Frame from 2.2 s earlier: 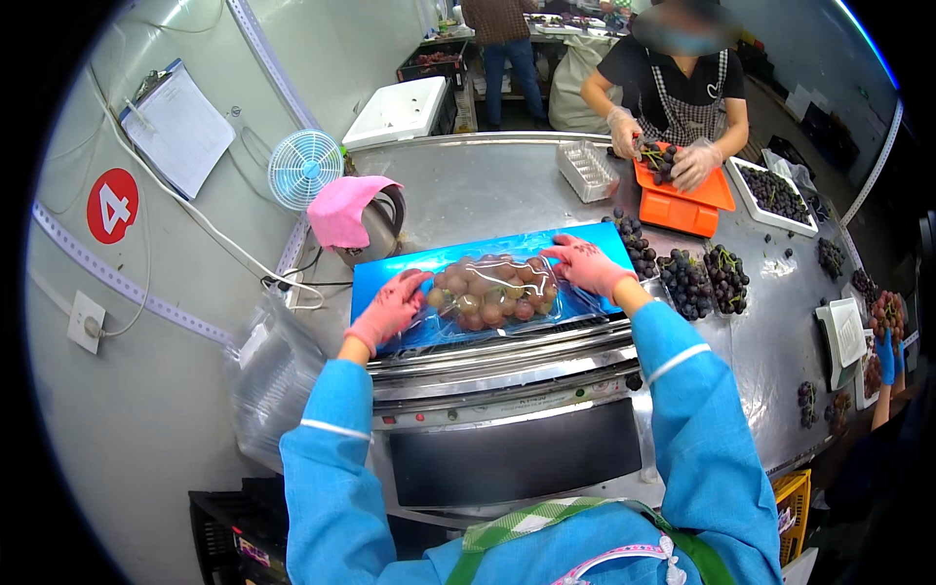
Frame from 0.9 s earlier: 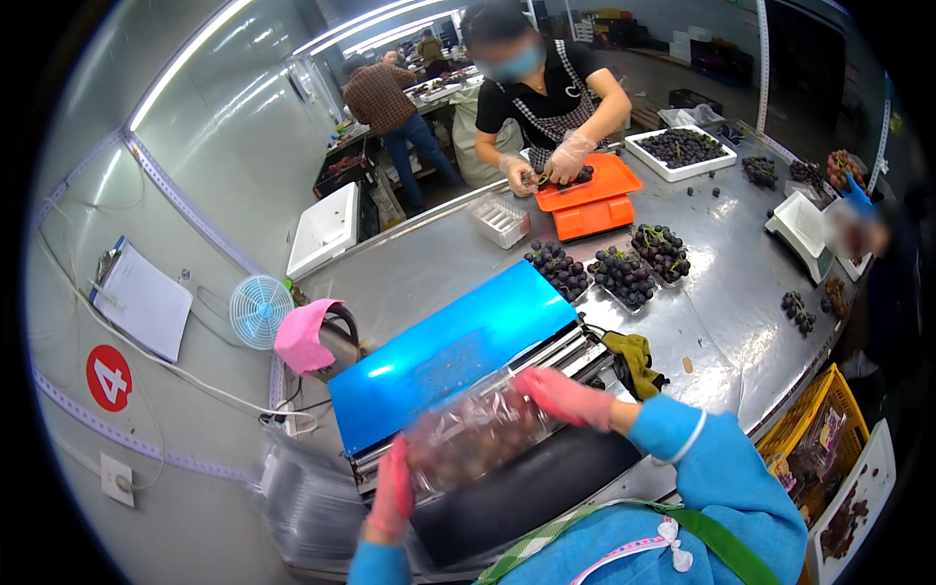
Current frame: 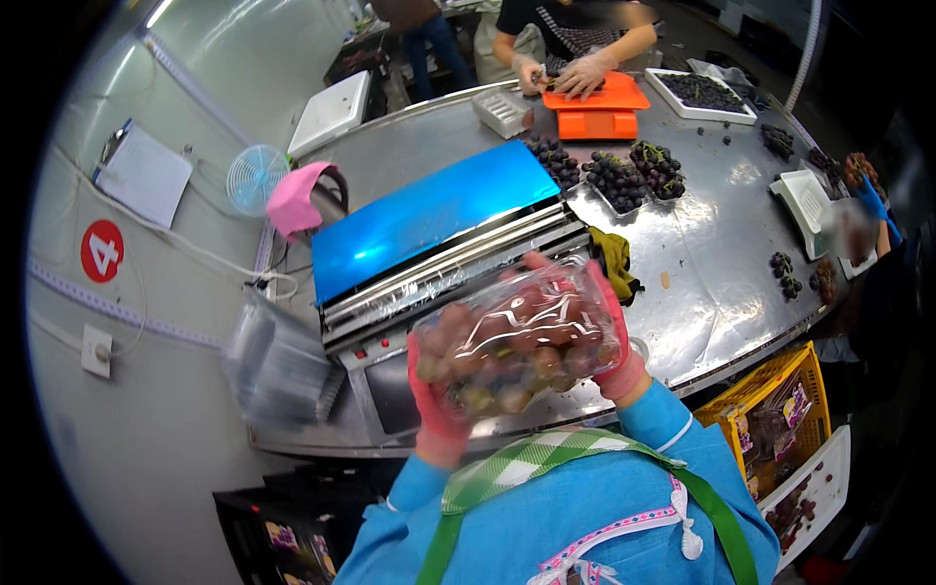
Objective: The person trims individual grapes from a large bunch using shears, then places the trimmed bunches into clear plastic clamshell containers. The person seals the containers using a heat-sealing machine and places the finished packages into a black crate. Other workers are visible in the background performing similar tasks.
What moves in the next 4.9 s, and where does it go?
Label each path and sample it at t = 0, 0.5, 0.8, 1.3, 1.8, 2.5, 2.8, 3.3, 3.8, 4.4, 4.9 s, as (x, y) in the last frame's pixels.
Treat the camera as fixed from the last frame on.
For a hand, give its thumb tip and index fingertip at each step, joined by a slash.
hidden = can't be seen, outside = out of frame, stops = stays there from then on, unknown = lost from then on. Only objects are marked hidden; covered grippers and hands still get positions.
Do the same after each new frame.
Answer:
film-wrapped tray of red grapes: (512, 342) (456, 398) (393, 462) (372, 497) (360, 488) (365, 483) (362, 486) (370, 442) (459, 375) (483, 323) (486, 337)
clear clamshell container with grape label: hidden hidden hidden (262, 366) (261, 355) (263, 354) (184, 292) (466, 304) stops
left hand: (458, 349)/(462, 330) (469, 404)/(451, 381) (411, 464)/(385, 451) (362, 483)/(341, 473) (347, 475)/(329, 465) (348, 474)/(331, 462) (351, 472)/(336, 460) (387, 438)/(358, 427) (452, 391)/(432, 354) (408, 333)/(418, 337) (420, 344)/(423, 349)
right hand: (592, 263)/(528, 257) (480, 340)/(444, 323) (351, 338)/(354, 346) (281, 364)/(286, 361) (285, 362)/(289, 360) (276, 352)/(275, 350) (208, 297)/(217, 284) (520, 377)/(507, 374) (541, 301)/(502, 295) (549, 277)/(531, 271) (513, 277)/(548, 307)

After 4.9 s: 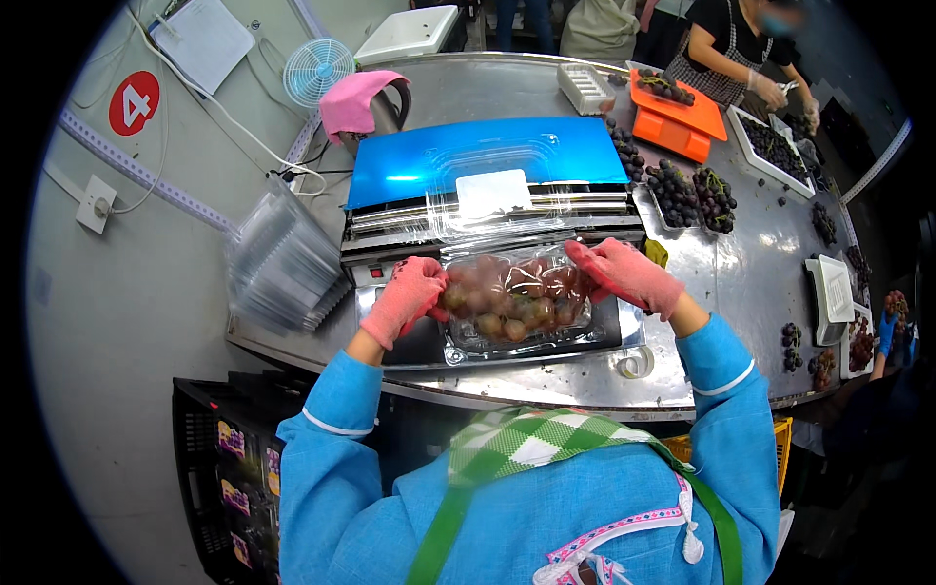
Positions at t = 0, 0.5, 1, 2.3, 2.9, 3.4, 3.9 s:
film-wrapped tray of red grapes: (513, 295) (513, 302) (507, 298) (491, 327) (252, 453) (240, 450) hidden
clear clamshell container with grape label: (506, 252) (506, 252) (506, 248) (481, 326) (240, 457) (233, 447) hidden
left hand: (444, 281)/(446, 287) (444, 271)/(451, 263) (409, 322)/(439, 348) (428, 380)/(431, 371) (228, 527)/(217, 482) (200, 462)/(209, 443) (189, 383)/(174, 382)
right hand: (569, 245)/(586, 287) (540, 252)/(588, 284) (579, 166)/(561, 176) (579, 328)/(565, 325) (388, 417)/(365, 398) (425, 391)/(416, 379) (505, 316)/(506, 293)

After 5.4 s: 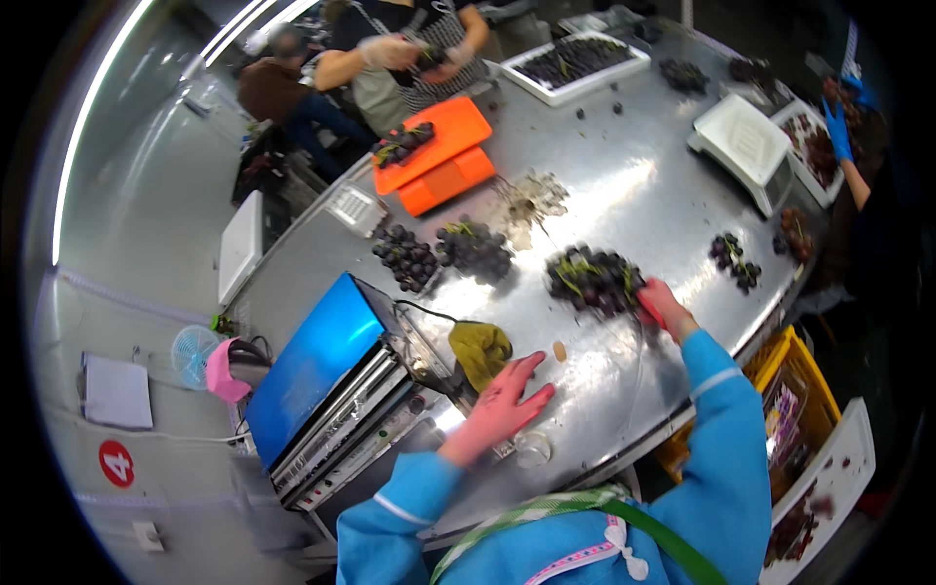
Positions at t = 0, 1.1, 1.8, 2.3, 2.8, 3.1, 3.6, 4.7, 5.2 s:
tray of dark grapes with green stems: (595, 281) (599, 320) (304, 361) (301, 384) (296, 388) stops
sheet of clear cling film: hidden hidden hidden (329, 433) (329, 433) (337, 430) (315, 444) (315, 391) (310, 390)
left hand: (549, 392)/(536, 354) (561, 311)/(559, 311) (274, 372)/(289, 366) (278, 399)/(285, 388) (281, 463)/(279, 463) (300, 460)/(303, 475) (275, 477)/(281, 474) (293, 415)/(286, 399) (263, 395)/(289, 399)
right hand: (637, 292)/(633, 292) (624, 310)/(629, 306) (318, 331)/(344, 316) (306, 361)/(331, 347) (355, 365)/(376, 355) (378, 378)/(409, 365) (375, 381)/(380, 385) (338, 343)/(342, 340) (328, 348)/(340, 350)

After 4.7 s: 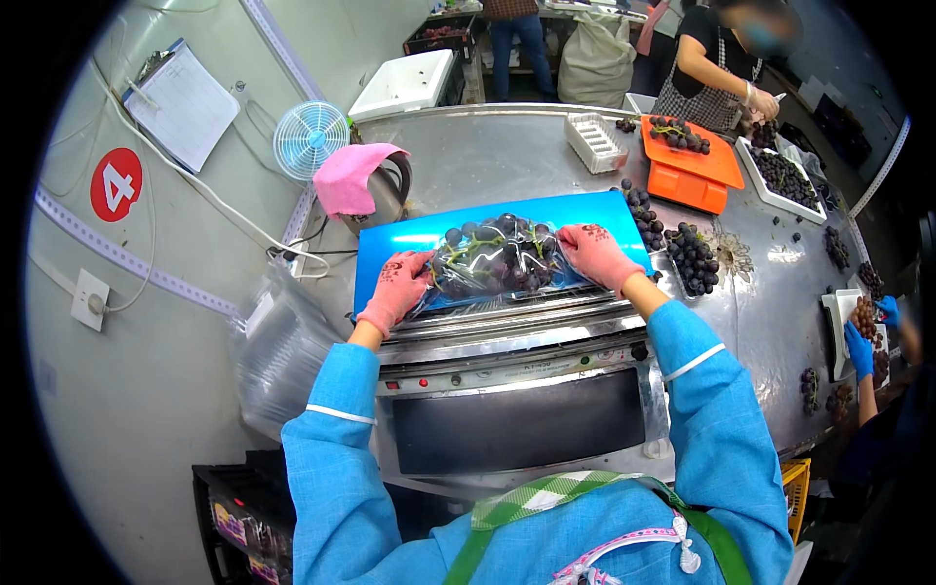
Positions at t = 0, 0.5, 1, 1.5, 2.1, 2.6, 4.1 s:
tray of dark grapes with green stems: (494, 259) (497, 259) (507, 351) (518, 441) (579, 474) (579, 490) (400, 521)
sheet of clear cling film: (494, 269) (497, 265) (506, 346) (515, 434) (567, 459) (566, 475) (407, 513)
left hand: (430, 275)/(434, 253) (421, 231)/(441, 256) (414, 318)/(442, 320) (425, 418)/(450, 399) (485, 443)/(493, 411) (535, 494)/(525, 464) (389, 509)/(384, 498)
right hand: (562, 243)/(561, 242) (553, 239)/(556, 250) (578, 306)/(572, 328) (592, 377)/(570, 391) (607, 461)/(604, 414) (595, 506)/(593, 424) (247, 342)/(255, 325)

